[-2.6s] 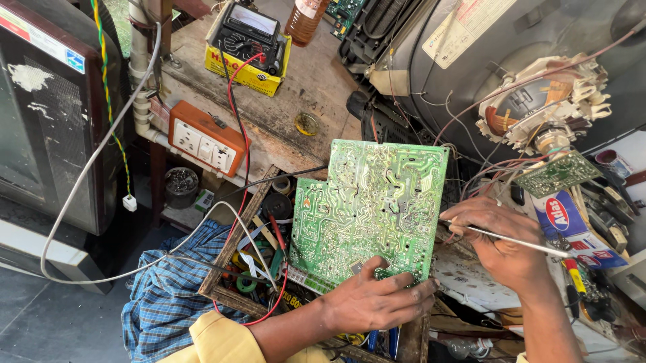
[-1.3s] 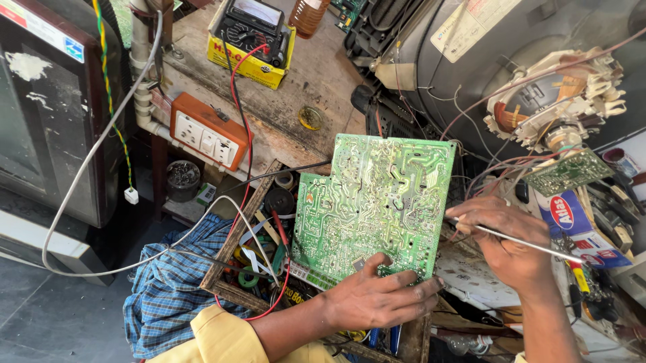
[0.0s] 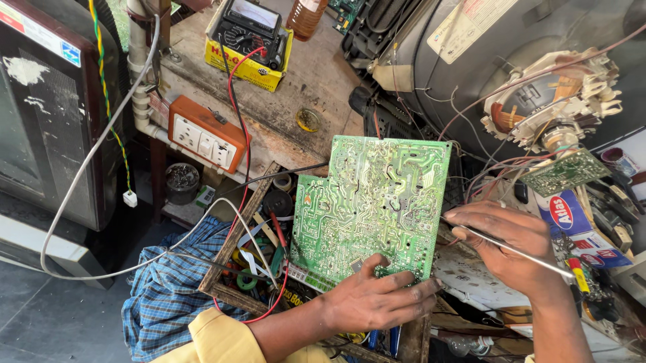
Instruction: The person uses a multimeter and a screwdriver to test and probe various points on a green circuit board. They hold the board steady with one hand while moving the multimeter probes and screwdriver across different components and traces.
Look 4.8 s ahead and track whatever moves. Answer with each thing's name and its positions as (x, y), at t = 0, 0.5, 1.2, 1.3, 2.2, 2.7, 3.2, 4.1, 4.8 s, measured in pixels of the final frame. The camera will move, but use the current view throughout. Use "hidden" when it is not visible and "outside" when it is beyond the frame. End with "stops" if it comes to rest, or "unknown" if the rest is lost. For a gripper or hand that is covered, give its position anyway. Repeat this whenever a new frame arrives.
thin metal screwdriver: (509, 247) (512, 242) (514, 238) (515, 242) (513, 241) (514, 238) (517, 240) (521, 240) (515, 238)

